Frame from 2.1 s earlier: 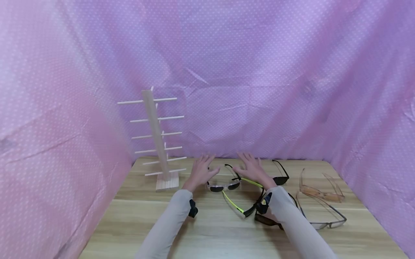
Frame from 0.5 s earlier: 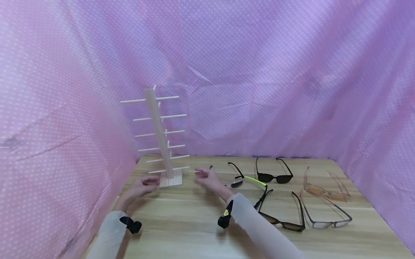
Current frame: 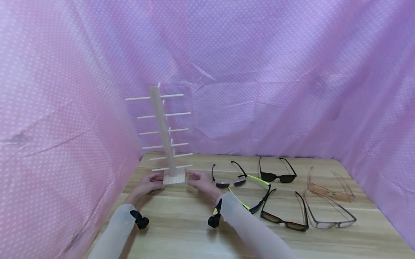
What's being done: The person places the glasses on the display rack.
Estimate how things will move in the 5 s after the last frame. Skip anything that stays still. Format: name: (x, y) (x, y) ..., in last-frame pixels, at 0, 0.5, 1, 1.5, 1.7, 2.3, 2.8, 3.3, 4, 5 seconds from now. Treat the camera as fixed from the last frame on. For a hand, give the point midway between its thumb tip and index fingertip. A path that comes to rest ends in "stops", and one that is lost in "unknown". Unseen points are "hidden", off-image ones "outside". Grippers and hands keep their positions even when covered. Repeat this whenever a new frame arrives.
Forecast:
wooden glasses display rack: (165, 135) (165, 136) (168, 136) (180, 138) (183, 138) (188, 139) stops
left hand: (161, 182) (161, 183) (164, 182) (174, 184) (177, 185) (181, 186) (181, 186) (183, 186) (208, 184) (216, 183)
right hand: (185, 179) (182, 180) (183, 182) (193, 186) (196, 187) (200, 190) (201, 193) (203, 188) (235, 173) (245, 177)

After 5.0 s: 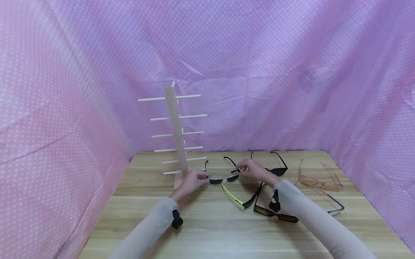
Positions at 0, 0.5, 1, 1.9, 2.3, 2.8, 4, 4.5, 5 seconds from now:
silver-framed sunglasses: (224, 178) (224, 179) (225, 178) (231, 172) (228, 174) (213, 181) (186, 178) (184, 173) (184, 172)
left hand: (208, 181) (209, 182) (209, 181) (213, 175) (208, 177) (192, 184) (162, 181) (162, 174) (163, 172)
right hand: (237, 173) (237, 176) (238, 174) (246, 168) (244, 169) (231, 176) (202, 174) (199, 168) (199, 167)

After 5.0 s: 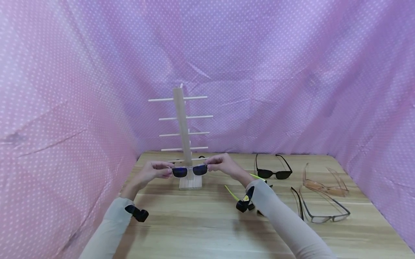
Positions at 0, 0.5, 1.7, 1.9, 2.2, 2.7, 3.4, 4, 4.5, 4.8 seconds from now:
left hand: (170, 170) (169, 168) (172, 171) (172, 171) (172, 171) (172, 170) (170, 170) (168, 169) (174, 170) (183, 172)

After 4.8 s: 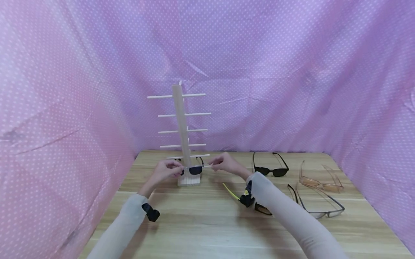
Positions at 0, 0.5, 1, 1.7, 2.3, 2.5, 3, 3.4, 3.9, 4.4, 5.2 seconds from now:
black sunglasses with neon green arms: (238, 196) (238, 196) (238, 196) (250, 189) (249, 190) (248, 190) (241, 190) (237, 187) (237, 180) (232, 174) (208, 167)
left hand: (181, 170) (209, 177) (232, 191) (244, 204) (243, 206) (240, 205) (228, 199) (222, 191) (218, 181) (212, 174) (186, 166)
right hand: (209, 167) (232, 165) (253, 168) (262, 179) (260, 182) (259, 182) (255, 184) (252, 183) (253, 178) (250, 171) (228, 164)

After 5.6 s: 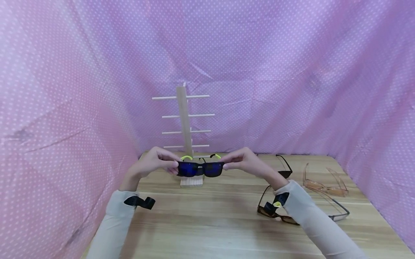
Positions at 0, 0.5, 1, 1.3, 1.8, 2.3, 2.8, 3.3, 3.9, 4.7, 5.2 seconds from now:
black sunglasses with neon green arms: (200, 168) (192, 168) (189, 164) (188, 160) (186, 158) (188, 157) stops
left hand: (177, 166) (170, 166) (167, 164) (166, 158) (166, 156) (167, 156) (168, 157) (167, 158) (168, 158) (168, 157) (182, 160)
right hand: (220, 166) (211, 166) (207, 163) (204, 158) (203, 155) (203, 155) (203, 156) (203, 156) (204, 156) (206, 157) (215, 158)

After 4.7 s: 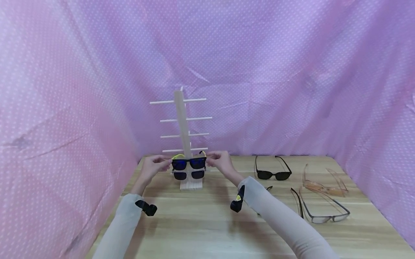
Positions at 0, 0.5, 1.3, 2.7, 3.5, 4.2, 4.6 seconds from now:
brown sunglasses: (292, 207) (292, 207) (292, 207) (283, 214) (274, 204) (270, 206) (266, 206)
left hand: (167, 160) (180, 163) (236, 179) (263, 206) (256, 207) (252, 210) (249, 212)
right hand: (205, 159) (213, 161) (262, 180) (299, 215) (292, 209) (288, 212) (285, 211)

